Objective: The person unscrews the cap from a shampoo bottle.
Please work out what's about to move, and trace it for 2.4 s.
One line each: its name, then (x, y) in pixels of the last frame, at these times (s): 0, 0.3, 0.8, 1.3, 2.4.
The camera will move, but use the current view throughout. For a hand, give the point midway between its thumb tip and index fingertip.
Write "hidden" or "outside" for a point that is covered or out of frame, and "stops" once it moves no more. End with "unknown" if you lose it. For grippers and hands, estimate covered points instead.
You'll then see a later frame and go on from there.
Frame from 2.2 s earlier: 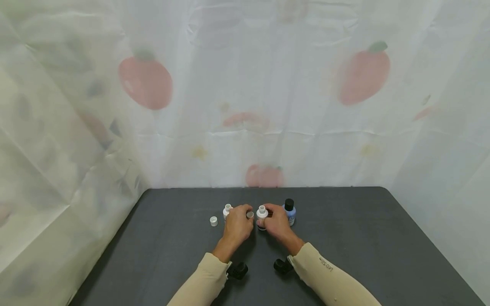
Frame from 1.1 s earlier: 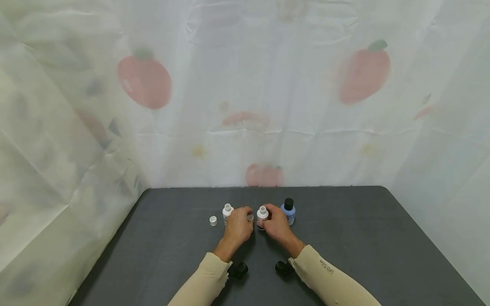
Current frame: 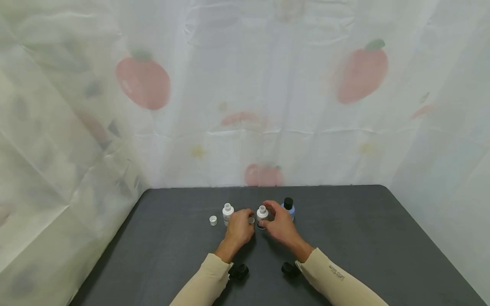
left hand: (246, 220) (247, 217) (254, 205) (273, 199) (289, 201)
right hand: (256, 213) (261, 209) (274, 199) (289, 197) (283, 212)

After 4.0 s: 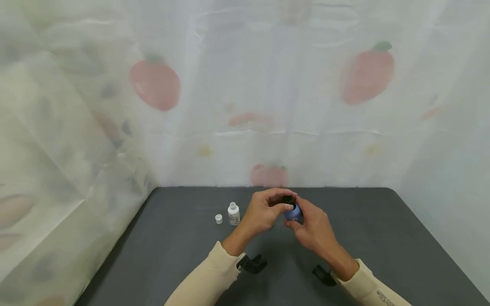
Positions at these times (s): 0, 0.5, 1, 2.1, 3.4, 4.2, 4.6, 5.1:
blue shampoo bottle: (295, 214) (286, 215) (286, 217) (282, 215) stops
black bottle cap: (288, 201) (281, 204) (281, 205) (273, 203) (276, 206) (274, 208) stops
left hand: (289, 201) (281, 202) (282, 203) (276, 202) (270, 202) (270, 206) (269, 207) (266, 206)
right hand: (283, 211) (276, 211) (276, 215) (271, 214) stops

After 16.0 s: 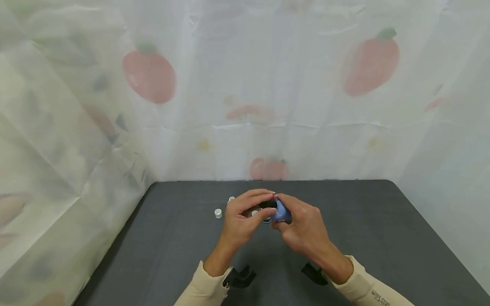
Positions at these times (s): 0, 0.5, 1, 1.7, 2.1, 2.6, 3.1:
blue shampoo bottle: (283, 212) (282, 213) (282, 212) (284, 211) (283, 210) (287, 208) (292, 206)
black bottle cap: (269, 203) (267, 204) (269, 203) (270, 202) (268, 200) (274, 198) (279, 195)
left hand: (268, 204) (268, 207) (266, 204) (268, 204) (270, 202) (273, 201) (280, 197)
right hand: (269, 211) (268, 211) (269, 211) (270, 211) (270, 210) (275, 207) (279, 207)

